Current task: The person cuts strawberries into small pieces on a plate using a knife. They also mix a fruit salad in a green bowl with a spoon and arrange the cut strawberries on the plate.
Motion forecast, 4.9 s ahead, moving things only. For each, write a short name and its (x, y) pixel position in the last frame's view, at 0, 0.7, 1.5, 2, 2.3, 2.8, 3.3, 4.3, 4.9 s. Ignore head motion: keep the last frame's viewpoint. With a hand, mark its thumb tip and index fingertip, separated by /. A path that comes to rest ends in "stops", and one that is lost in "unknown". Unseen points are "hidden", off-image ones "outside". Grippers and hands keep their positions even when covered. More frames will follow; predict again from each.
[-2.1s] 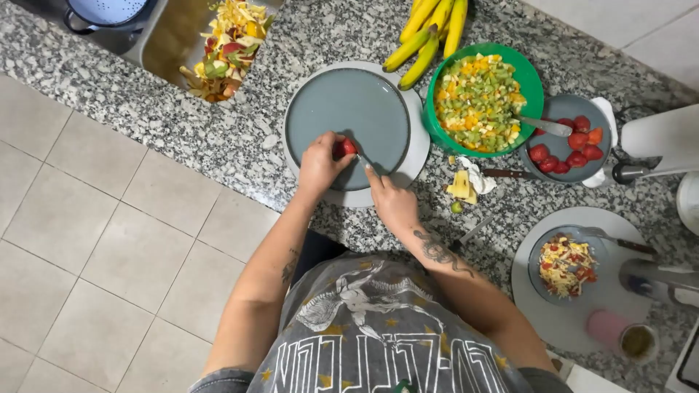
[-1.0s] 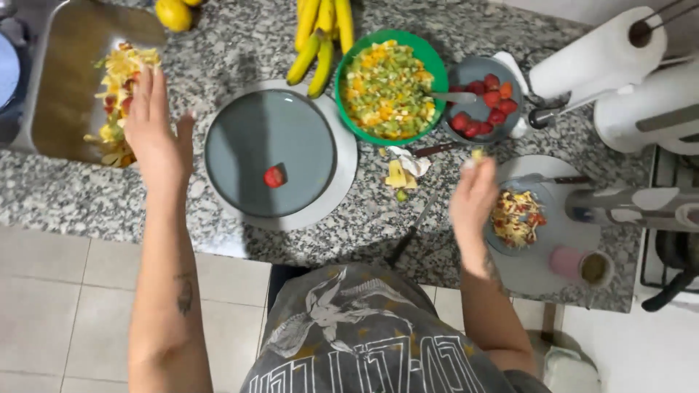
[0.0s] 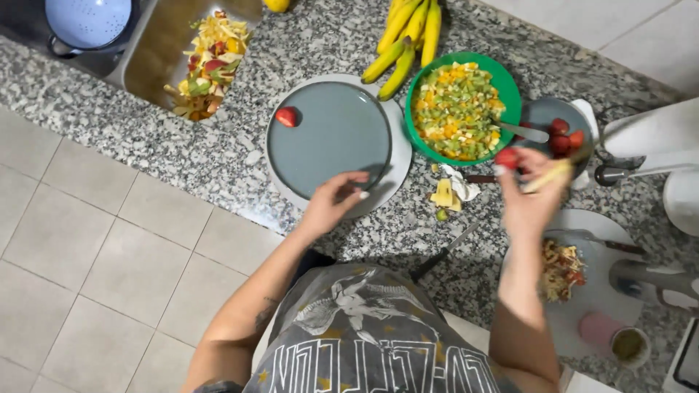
knife with pale yellow handle: (561, 169) (357, 184) (340, 173) (335, 169) (347, 185) (433, 188) (579, 120) (362, 151) (330, 177)
small red strawberry: (507, 159) (326, 172) (324, 168) (324, 169) (317, 164) (318, 177) (324, 175) (311, 133) (311, 133)
red strawberry: hidden hidden hidden hidden hidden hidden (563, 141) (334, 182) (307, 166)
left hand: (364, 196)/(368, 173) (336, 178)/(328, 158) (330, 174)/(324, 160) (331, 173)/(325, 159) (324, 171)/(317, 155) (310, 138)/(319, 132) (324, 180)/(320, 154) (339, 191)/(339, 173) (312, 171)/(306, 160)
right hand: (497, 167)/(534, 159) (368, 200)/(364, 184) (350, 195)/(344, 180) (348, 192)/(341, 177) (362, 210)/(352, 194) (437, 206)/(432, 187) (557, 143)/(570, 134) (338, 187)/(359, 176) (343, 198)/(333, 182)

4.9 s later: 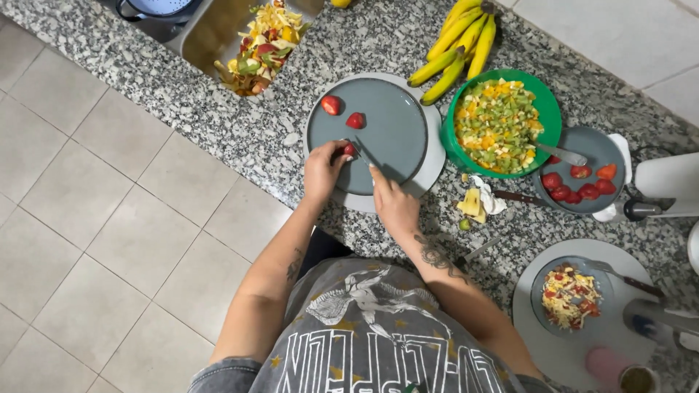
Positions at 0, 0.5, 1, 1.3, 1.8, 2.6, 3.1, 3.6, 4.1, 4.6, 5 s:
knife with pale yellow handle: (370, 163) (361, 152) (357, 150) (369, 168) (412, 162) (428, 185) (429, 186) (382, 197) (255, 264) (294, 276) (322, 286)
red strawberry: (348, 150) (348, 149) (346, 148) (340, 142) (337, 159) (342, 158) (346, 152) (240, 202) (94, 361) outside outside
left hand: (351, 156)/(347, 144) (350, 156)/(347, 144) (350, 155)/(347, 143) (342, 149)/(337, 136) (340, 100)/(346, 102) (342, 172)/(337, 151) (347, 163)/(342, 144) (248, 212)/(234, 197) (108, 367)/(91, 355) outside outside
right hand: (378, 185)/(372, 168) (371, 175)/(364, 159) (366, 171)/(359, 153) (383, 191)/(375, 174) (425, 188)/(416, 169) (437, 200)/(434, 183) (439, 202)/(431, 207) (395, 202)/(390, 213) (272, 284)/(257, 257) (292, 258)/(291, 249) (321, 308)/(334, 293)

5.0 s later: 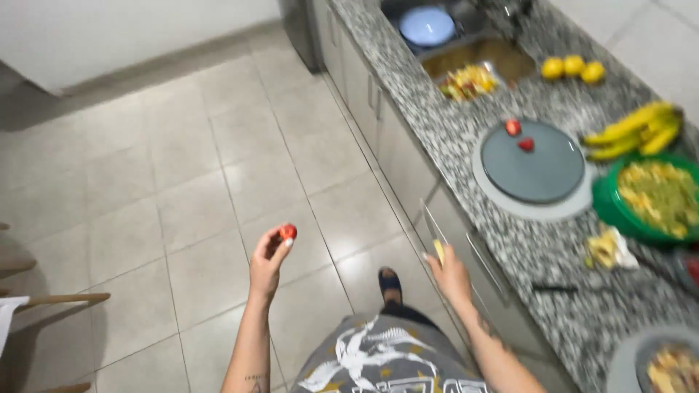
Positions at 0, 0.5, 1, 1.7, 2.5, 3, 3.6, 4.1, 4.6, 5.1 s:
knife with pale yellow handle: (437, 240) (475, 237) (528, 205) (577, 238) (586, 202) (585, 199) (578, 184) (585, 175) (552, 38) (561, 63)
red strawberry: (287, 231) (428, 217) (491, 187) (542, 200) (570, 195) (569, 197) (567, 193) (547, 174) (509, 130) (496, 121)
strawberry top slice: hidden hidden hidden hidden hidden hidden hidden (559, 221) (532, 66) (501, 86)
left hand: (291, 240)/(284, 226) (425, 222)/(429, 208) (496, 199)/(496, 180) (541, 207)/(546, 193) (568, 197)/(577, 182) (566, 197)/(574, 183) (567, 193)/(571, 181) (549, 170)/(553, 163) (507, 127)/(514, 118) (493, 116)/(504, 109)
right hand: (428, 256)/(440, 254) (479, 248)/(474, 242) (536, 213)/(533, 206) (586, 245)/(576, 244) (571, 204)/(584, 210) (569, 201)/(584, 207) (580, 187)/(577, 202) (587, 179)/(573, 195) (537, 46)/(559, 40) (551, 66)/(562, 65)

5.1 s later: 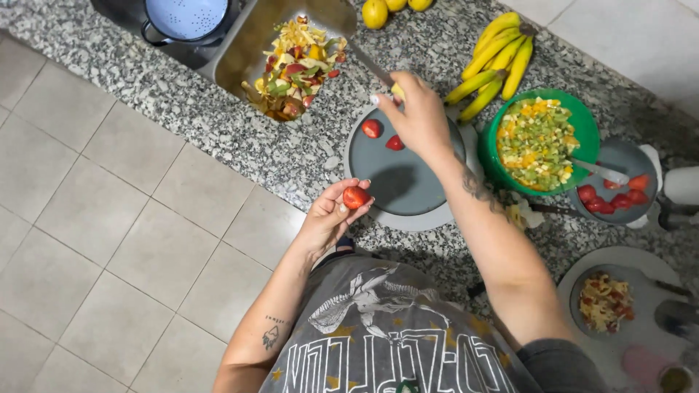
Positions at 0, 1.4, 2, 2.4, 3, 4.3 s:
knife with pale yellow handle: (387, 80) (480, 233) (483, 243) (475, 243) (474, 250) (474, 250)
red strawberry: (355, 198) (392, 157) stops
metal spoon: (598, 170) (598, 170) (598, 170) (598, 170) (598, 170) (597, 138)
left hand: (349, 208)/(356, 182) (247, 163)/(223, 137) (330, 183)/(331, 161) (356, 172)/(348, 153) (377, 234)/(378, 226) (408, 237)/(414, 226)
right hand: (378, 97)/(389, 85) (492, 259)/(490, 240) (493, 259)/(492, 244) (483, 263)/(485, 250) (596, 193)/(624, 187) (624, 126)/(607, 134)

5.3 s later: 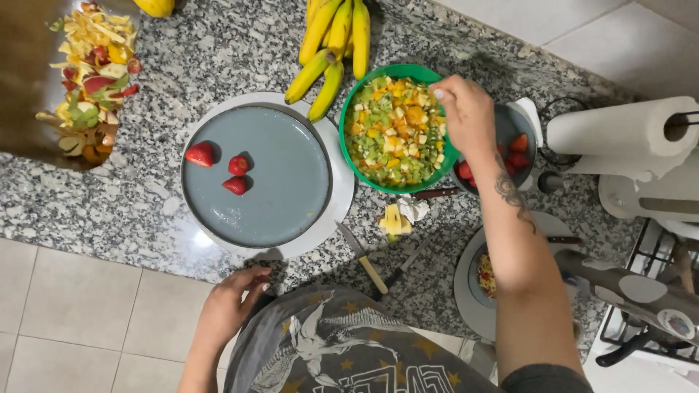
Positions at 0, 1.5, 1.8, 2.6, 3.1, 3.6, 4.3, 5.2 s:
metal spoon: (439, 96) (455, 149) (455, 146) (410, 101) (425, 107) (378, 119) (376, 129) (404, 176)
left hand: (261, 288)/(267, 271) (259, 294)/(266, 277) (263, 293)/(270, 275) (258, 295)/(263, 278) (255, 298)/(260, 282) (252, 299)/(258, 283) (254, 299)/(258, 283) (258, 299)/(263, 283)
right hand: (443, 88)/(435, 91) (474, 131)/(473, 143) (479, 133)/(465, 140) (410, 107)/(409, 105) (457, 91)/(443, 95) (404, 105)/(391, 111) (387, 111)/(380, 123) (421, 173)/(408, 173)

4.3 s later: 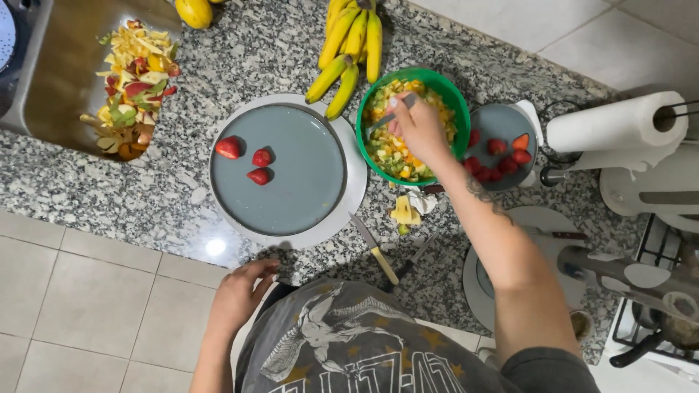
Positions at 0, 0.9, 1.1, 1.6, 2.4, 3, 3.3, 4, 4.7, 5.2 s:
metal spoon: (387, 118) (413, 161) (415, 145) (449, 122) (430, 150) (465, 125) (460, 150) (434, 131) (424, 128) (438, 145)
right hand: (397, 99)/(391, 111) (428, 156)/(417, 157) (426, 143)/(417, 142) (470, 113)/(459, 116) (436, 138)/(434, 147) (495, 109)/(490, 117) (480, 137)/(474, 140) (444, 127)/(443, 127) (432, 138)/(429, 135) (453, 145)/(451, 148)

